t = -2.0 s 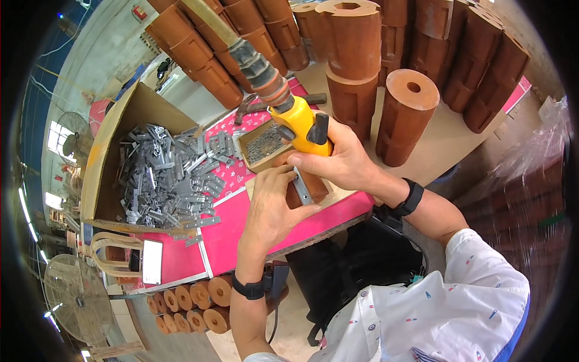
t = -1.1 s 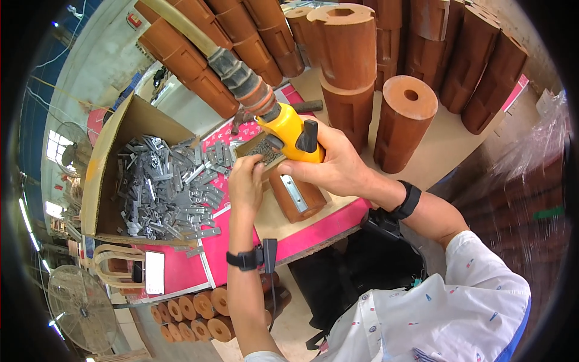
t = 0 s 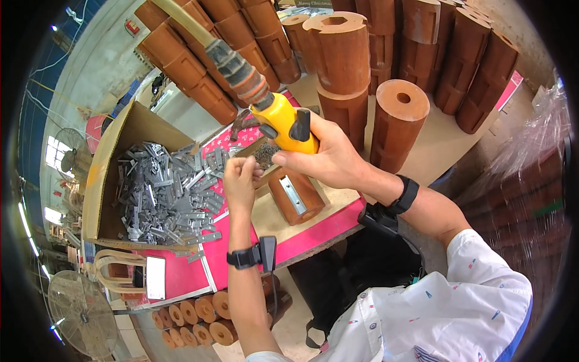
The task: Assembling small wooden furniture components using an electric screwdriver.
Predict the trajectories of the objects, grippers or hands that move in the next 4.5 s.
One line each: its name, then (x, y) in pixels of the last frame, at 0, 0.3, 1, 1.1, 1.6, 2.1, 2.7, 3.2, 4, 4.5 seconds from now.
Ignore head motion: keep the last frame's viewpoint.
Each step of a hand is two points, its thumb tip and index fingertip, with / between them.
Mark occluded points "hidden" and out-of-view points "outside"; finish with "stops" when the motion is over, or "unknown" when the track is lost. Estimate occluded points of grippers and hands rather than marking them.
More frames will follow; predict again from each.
yellow power screwdriver: (284, 124) (256, 105) (218, 109) (219, 108) (220, 109) (217, 113) (219, 119) (221, 121) (220, 130) (225, 131)
left hand: (251, 157)/(250, 163) (267, 191)/(265, 184) (284, 195)/(275, 181) (285, 195)/(277, 181) (286, 194)/(279, 182) (283, 192)/(277, 181) (282, 186)/(275, 179) (283, 186)/(275, 181) (316, 215)/(274, 179) (316, 215)/(274, 179)
right hand: (277, 164)/(274, 127) (250, 149)/(251, 115) (211, 155)/(218, 124) (212, 156)/(218, 123) (213, 156)/(221, 124) (213, 160)/(218, 120) (214, 155)/(221, 123) (215, 157)/(222, 124) (218, 169)/(218, 121) (224, 171)/(227, 124)

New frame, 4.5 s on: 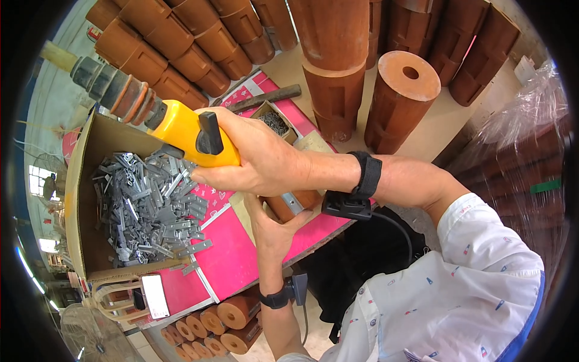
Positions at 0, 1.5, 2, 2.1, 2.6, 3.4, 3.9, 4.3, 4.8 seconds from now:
yellow power screwdriver: (193, 134) (191, 137) (192, 136) (192, 137) (192, 137) (173, 114) (185, 135) (187, 135) (188, 139)
left hand: (312, 209)/(259, 175) (232, 139)/(224, 129) (236, 144)/(229, 134) (232, 141)/(225, 131) (236, 135)/(230, 127) (275, 204)/(253, 188) (281, 204)/(260, 185) (282, 202)/(269, 189) (283, 201)/(273, 190)
right hand: (200, 184)/(194, 124) (198, 180)/(193, 123) (199, 178)/(194, 122) (198, 180)/(193, 123) (198, 179)/(193, 122) (176, 180)/(179, 121) (188, 199)/(183, 145) (191, 198)/(187, 141) (196, 202)/(190, 140)

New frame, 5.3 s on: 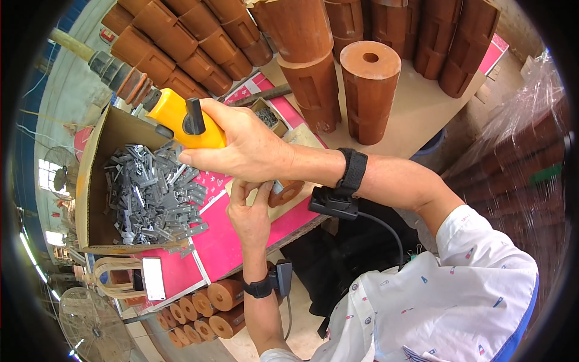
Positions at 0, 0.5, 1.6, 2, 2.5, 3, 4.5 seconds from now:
yellow power screwdriver: (185, 120) (186, 123) (187, 129) (187, 131) (188, 137) (192, 139) (299, 103)
brown wooden cylinder with metal plate: (284, 190) (285, 191) (284, 192) (283, 193) (272, 196) (273, 197) (279, 172)
left hand: (267, 181)/(258, 173) (268, 183)/(258, 174) (268, 183)/(257, 173) (274, 191)/(255, 174) (294, 198)/(275, 174) (296, 198)/(275, 173) (301, 189)/(270, 147)

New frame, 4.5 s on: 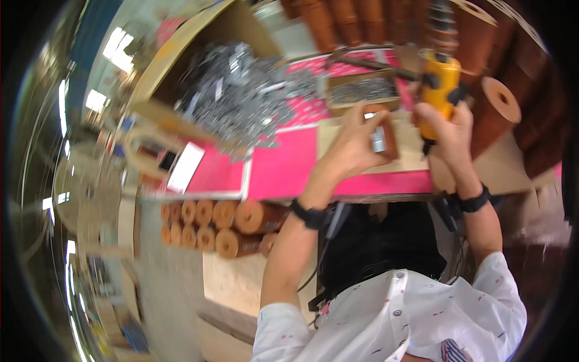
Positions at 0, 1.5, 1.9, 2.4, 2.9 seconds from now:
yellow power screwdriver: (440, 91) (427, 101) (412, 111) (514, 123) (496, 121)
brown wooden cylinder with metal plate: (380, 136) (273, 246) (273, 246) hidden hidden
brown grooved wooden cylinder: (470, 34) (470, 34) (470, 34) (470, 34) (454, 19)
left hand: (386, 162)/(383, 111) (250, 262)/(256, 265) (329, 226)/(325, 213) (461, 72)/(422, 14) (471, 42)/outside
right hand: (418, 105)/(419, 88) (409, 116)/(411, 102) (404, 140)/(409, 100) (494, 148)/(501, 114) (478, 149)/(481, 114)

